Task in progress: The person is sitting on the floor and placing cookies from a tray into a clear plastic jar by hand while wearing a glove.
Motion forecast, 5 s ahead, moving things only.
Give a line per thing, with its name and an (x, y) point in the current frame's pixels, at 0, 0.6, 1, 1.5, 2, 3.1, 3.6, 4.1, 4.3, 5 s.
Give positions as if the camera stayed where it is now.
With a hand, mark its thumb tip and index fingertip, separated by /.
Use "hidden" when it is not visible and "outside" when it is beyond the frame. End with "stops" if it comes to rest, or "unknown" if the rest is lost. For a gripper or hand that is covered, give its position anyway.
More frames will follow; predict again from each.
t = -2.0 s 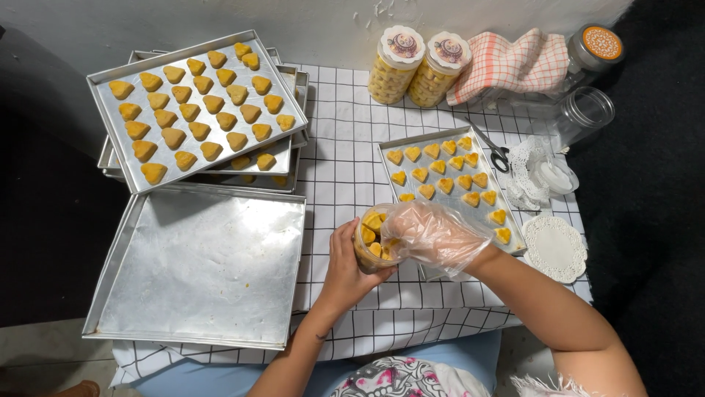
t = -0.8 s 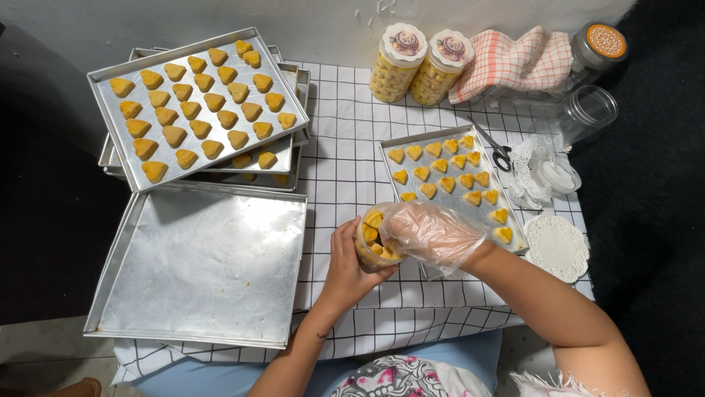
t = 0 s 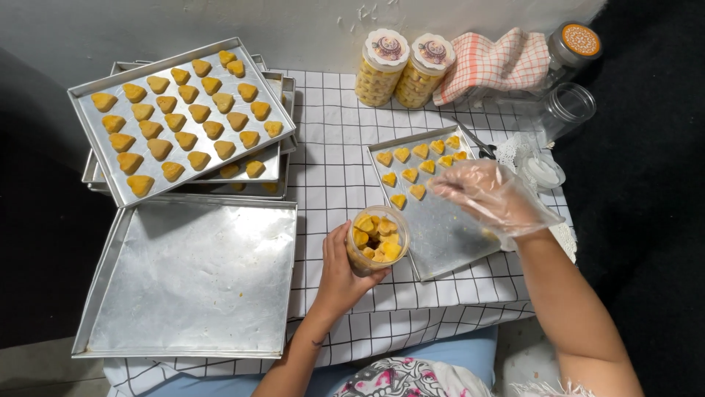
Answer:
heart-shaped cookie: (460, 202) (459, 204) (430, 204) hidden hidden hidden hidden hidden hidden hidden
heart-shaped cookie: (435, 184) (435, 184) (435, 184) (435, 184) (435, 184) (437, 190) (436, 188) (387, 237) (388, 236) hidden
right hand: (441, 194)/(441, 195) (456, 211)/(459, 202) (426, 214)/(423, 203) (366, 254)/(360, 246) (360, 250)/(355, 243) (434, 195)/(433, 189) (431, 197)/(428, 189) (394, 241)/(391, 234) (387, 248)/(392, 231) (404, 219)/(417, 226)

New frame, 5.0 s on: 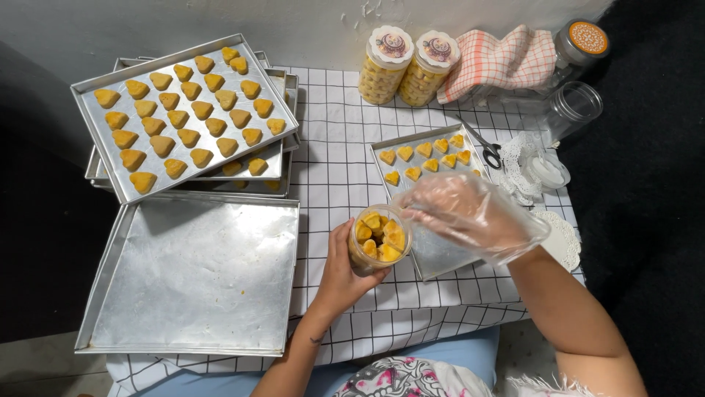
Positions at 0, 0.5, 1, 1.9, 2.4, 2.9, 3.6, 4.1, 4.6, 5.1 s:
heart-shaped cookie: (458, 179) (459, 179) (441, 184) hidden hidden hidden hidden hidden hidden hidden
heart-shaped cookie: (476, 173) (476, 173) (476, 173) (476, 173) (476, 173) (466, 179) (364, 246) hidden hidden hidden
right hand: (406, 218)/(420, 225) (455, 187)/(459, 173) (434, 195)/(436, 188) (379, 254)/(366, 246) (471, 170)/(475, 171) (467, 184)/(465, 173) (374, 243)/(367, 238) (370, 251)/(366, 248) (417, 200)/(419, 206) (476, 194)/(484, 186)

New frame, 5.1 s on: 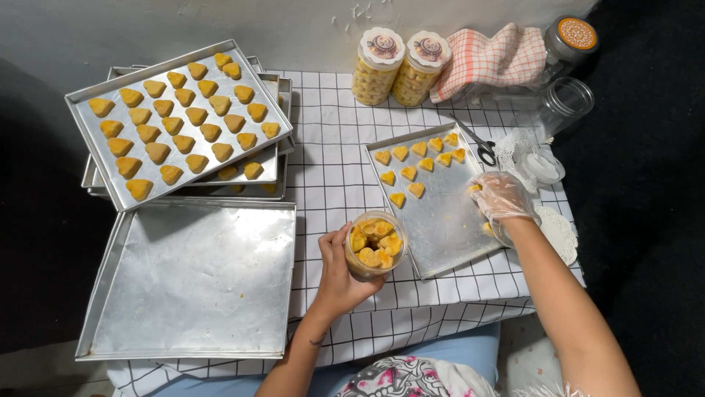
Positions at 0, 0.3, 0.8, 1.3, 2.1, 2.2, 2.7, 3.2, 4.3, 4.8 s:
heart-shaped cookie: (475, 189) (461, 193) (377, 230) hidden hidden hidden hidden hidden hidden hidden
heart-shaped cookie: (482, 210) (482, 210) (482, 210) (482, 210) (482, 210) (484, 209) (467, 207) (380, 238) hidden hidden
right hand: (472, 192)/(479, 183) (457, 201)/(457, 194) (381, 239)/(370, 228) (361, 250)/(355, 243) (483, 201)/(482, 189) (486, 212)/(486, 200) (464, 217)/(464, 208) (386, 248)/(377, 237) (363, 250)/(358, 251) (436, 213)/(433, 207)

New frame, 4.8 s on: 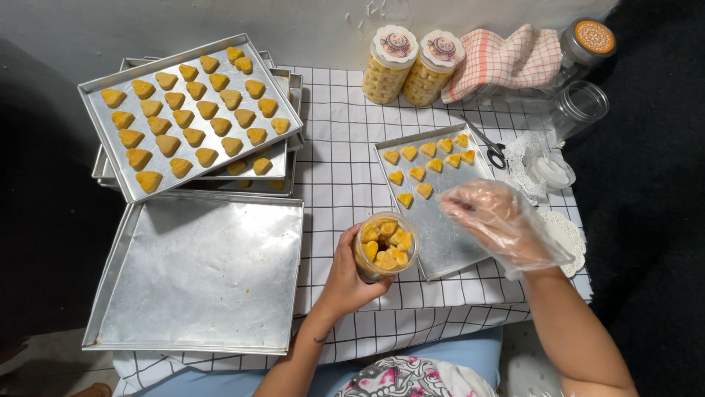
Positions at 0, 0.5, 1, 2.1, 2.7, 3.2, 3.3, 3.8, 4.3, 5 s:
heart-shaped cookie: (496, 232) (494, 232) (472, 225) (398, 230) hidden hidden hidden hidden hidden hidden
right hand: (448, 214)/(444, 208) (489, 242)/(495, 230) (466, 233)/(468, 225) (400, 231)/(400, 224) (408, 208)/(397, 193) (407, 206)/(405, 192) (399, 214)/(395, 199) (405, 227)/(371, 238) (428, 193)/(423, 178) (424, 207)/(424, 185)

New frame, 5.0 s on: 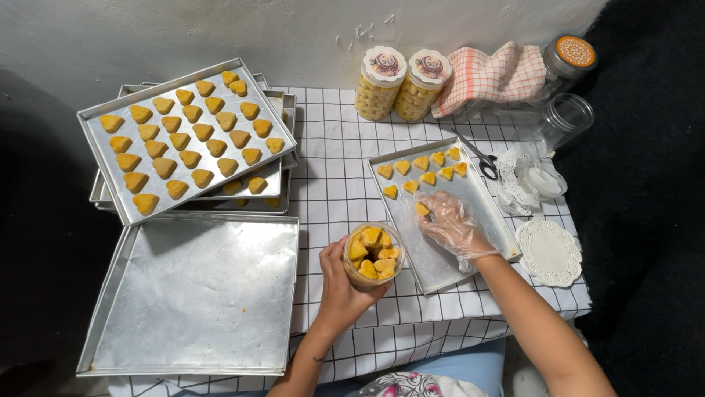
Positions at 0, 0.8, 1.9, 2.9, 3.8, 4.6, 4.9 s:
heart-shaped cookie: (423, 210) (387, 255) hidden hidden hidden hidden hidden
heart-shaped cookie: (411, 186) (411, 186) (411, 186) (410, 187) (413, 223) (371, 257) hidden
right hand: (420, 220)/(419, 198) (386, 262)/(378, 248) (382, 251)/(375, 246) (419, 201)/(412, 176) (403, 238)/(402, 217) (376, 264)/(373, 259) (377, 259)/(372, 257)

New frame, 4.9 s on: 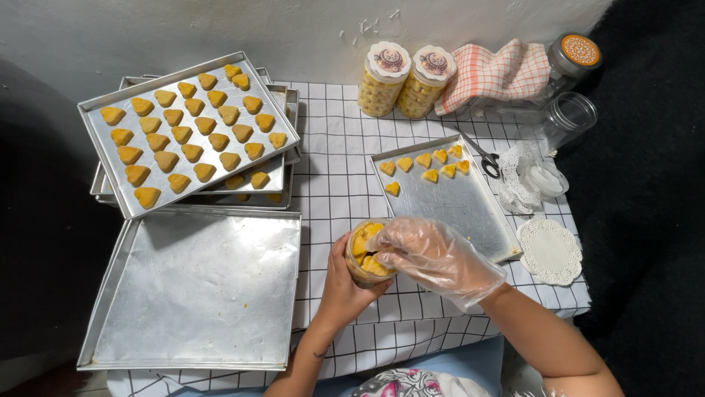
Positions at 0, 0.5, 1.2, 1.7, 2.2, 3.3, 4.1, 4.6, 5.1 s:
heart-shaped cookie: (392, 187) (392, 187) (395, 197) (406, 211) (418, 204) (379, 244) (389, 249) (386, 255) (384, 256)
right hand: (382, 256)/(376, 254) (425, 197)/(425, 195) (397, 201)/(392, 185) (405, 217)/(400, 202) (414, 213)/(408, 201) (404, 217)/(401, 216) (388, 251)/(390, 248) (388, 253)/(377, 244) (373, 261)/(381, 254)

